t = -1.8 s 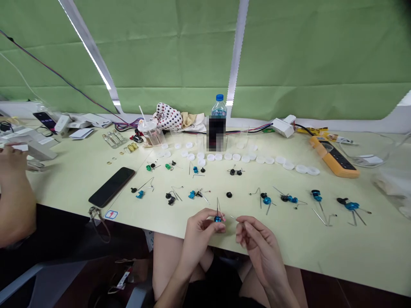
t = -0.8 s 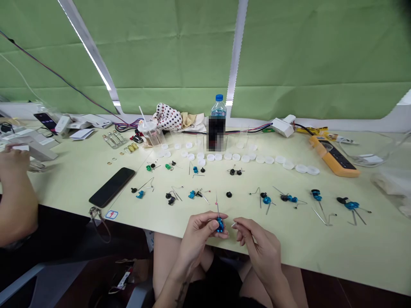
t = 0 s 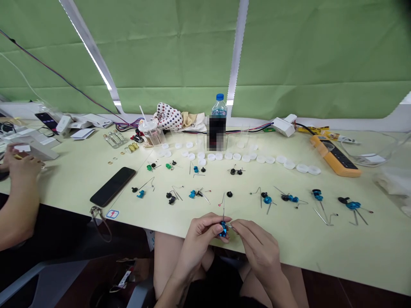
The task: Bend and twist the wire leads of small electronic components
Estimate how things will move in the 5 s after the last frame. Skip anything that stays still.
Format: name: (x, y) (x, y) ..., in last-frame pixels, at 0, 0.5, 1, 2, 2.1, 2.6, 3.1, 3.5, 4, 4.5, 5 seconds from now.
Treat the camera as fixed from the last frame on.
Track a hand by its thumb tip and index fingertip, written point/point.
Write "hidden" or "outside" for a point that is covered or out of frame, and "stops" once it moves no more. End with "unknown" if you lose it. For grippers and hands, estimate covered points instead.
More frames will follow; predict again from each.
thin silver metal rod tool: (230, 224) (228, 226) (231, 228) (232, 237) (233, 239) (232, 239) (235, 243) (234, 228) (237, 225) (235, 221) (232, 229)
left hand: (224, 225)/(230, 220) (224, 225)/(228, 220) (227, 229)/(230, 220) (222, 226)/(231, 221) (222, 225)/(230, 219) (227, 228)/(232, 220) (226, 232)/(230, 220) (228, 234)/(234, 220) (233, 238)/(236, 223) (232, 233)/(233, 222) (228, 229)/(231, 222)
right hand: (244, 233)/(231, 227) (238, 233)/(227, 228) (241, 234)/(230, 228) (233, 225)/(231, 225) (234, 226)/(233, 221) (234, 242)/(226, 229) (239, 242)/(229, 229) (241, 232)/(233, 230) (242, 216)/(238, 223) (248, 224)/(237, 221) (233, 240)/(221, 236)

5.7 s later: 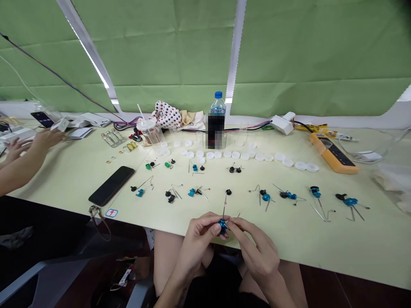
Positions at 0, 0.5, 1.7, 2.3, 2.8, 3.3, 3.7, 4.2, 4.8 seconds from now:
blue component with bent wire lead: (223, 226) (222, 223) (214, 207) (214, 210) (215, 210) (215, 209) (218, 210) (225, 205) (224, 212)
thin silver metal rod tool: (234, 219) (232, 216) (235, 201) hidden hidden hidden hidden (235, 216) (238, 210)
left hand: (223, 225)/(229, 218) (222, 222)/(229, 214) (216, 210)/(217, 205) (219, 214)/(218, 208) (221, 214)/(217, 209) (221, 211)/(219, 208) (223, 213)/(224, 209) (230, 207)/(232, 203) (228, 216)/(229, 211)
right hand: (239, 235)/(229, 225) (237, 231)/(227, 220) (241, 205)/(235, 204) (240, 201)/(238, 204) (243, 199)/(239, 199) (245, 200)/(243, 204) (246, 200)/(242, 204) (232, 203)/(229, 208) (237, 205)/(235, 209)

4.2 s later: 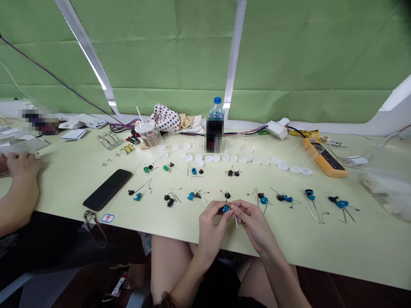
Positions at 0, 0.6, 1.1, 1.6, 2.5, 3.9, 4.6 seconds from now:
thin silver metal rod tool: (236, 220) (238, 213) (239, 209) (235, 209) (232, 210) stops
left hand: (231, 211)/(233, 206) (228, 219)/(230, 215) (228, 219)/(230, 214) (227, 220)/(231, 215) (226, 218)/(230, 213) stops
right hand: (233, 206)/(230, 211) (237, 208)/(234, 213) (245, 208)/(238, 209) (240, 209)/(236, 211) (242, 212)/(236, 216) (237, 210)/(234, 214) (238, 209)/(235, 213)

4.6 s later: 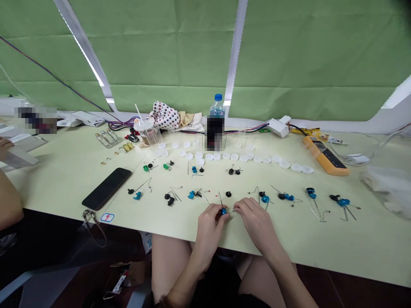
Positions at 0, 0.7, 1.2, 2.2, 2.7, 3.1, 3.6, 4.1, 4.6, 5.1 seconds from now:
blue component with bent wire lead: (223, 211) (223, 211) (224, 212) (226, 212) (226, 212) (225, 213) (226, 215) (229, 218) (231, 220) (229, 217)
thin silver metal rod tool: (234, 212) (236, 211) (235, 212) (245, 218) (238, 220) (236, 222) (236, 225) (240, 227) stops
left hand: (227, 214)/(230, 210) (227, 214)/(230, 210) (226, 214)/(230, 209) (230, 216)/(233, 209) (230, 218)/(232, 212) (231, 218)/(230, 216) (232, 220)/(230, 219) (234, 225)/(234, 224) (233, 225)/(235, 226) (229, 219)/(234, 216)
right hand: (239, 208)/(236, 212) (241, 210)/(238, 213) (240, 210)/(236, 213) (239, 207)/(239, 213) (234, 208)/(233, 212) (232, 209)/(232, 213) (232, 211)/(231, 215) (234, 213)/(235, 220) (235, 216)/(237, 223) (236, 212)/(235, 218)

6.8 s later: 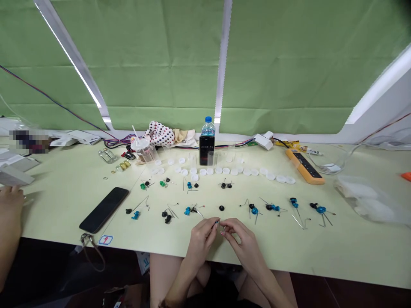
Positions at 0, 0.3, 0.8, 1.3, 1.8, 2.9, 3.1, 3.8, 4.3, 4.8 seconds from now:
thin silver metal rod tool: (223, 227) (225, 227) (222, 229) (223, 227) (225, 235) (223, 216) (224, 216) (235, 221) (230, 223) (226, 224)
right hand: (225, 232)/(221, 227) (228, 230)/(222, 232) (226, 221)/(225, 221) (227, 227)/(219, 229) (226, 226)/(223, 228) (226, 221)/(224, 210) (226, 220)/(223, 216) (239, 224)/(233, 222) (235, 221)/(230, 221) (230, 222)/(227, 224)

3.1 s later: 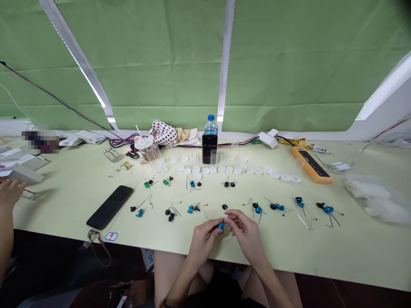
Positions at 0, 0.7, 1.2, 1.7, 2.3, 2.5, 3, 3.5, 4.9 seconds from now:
thin silver metal rod tool: (227, 215) (238, 220) (234, 222) (229, 223) (227, 226) (225, 228) (227, 231) stops
left hand: (219, 229)/(226, 220) (218, 226)/(220, 217) (218, 226)/(221, 218) (218, 226)/(222, 218) (220, 228)/(222, 228) (219, 228)/(221, 232) stops
right hand: (229, 219)/(226, 215) (242, 223)/(237, 221) (238, 220)/(234, 220) (234, 221)/(230, 223) (233, 227)/(228, 227) (231, 229)/(224, 227) (235, 229)/(227, 217) (233, 236)/(222, 225) (240, 242)/(228, 234)

